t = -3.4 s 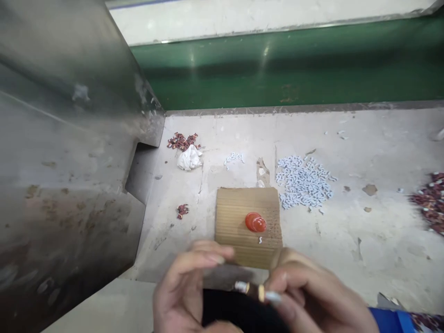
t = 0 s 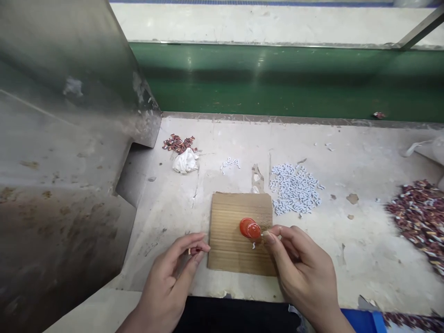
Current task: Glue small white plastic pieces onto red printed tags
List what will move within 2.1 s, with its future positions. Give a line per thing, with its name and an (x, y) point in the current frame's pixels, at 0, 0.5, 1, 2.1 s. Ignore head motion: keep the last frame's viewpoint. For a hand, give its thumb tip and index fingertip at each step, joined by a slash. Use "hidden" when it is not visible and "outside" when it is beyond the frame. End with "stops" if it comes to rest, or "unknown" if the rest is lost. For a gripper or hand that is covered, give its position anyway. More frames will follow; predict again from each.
small bunch of red printed tags: (195, 250) (200, 261) (213, 268) (199, 250)
small white plastic piece: (262, 235) (263, 242) (298, 279) (261, 235)
left hand: (197, 251)/(204, 240) (202, 264)/(202, 259) (205, 268)/(217, 268) (195, 254)/(204, 254)
right hand: (266, 236)/(265, 241) (269, 244)/(269, 246) (298, 266)/(291, 284) (269, 234)/(265, 240)

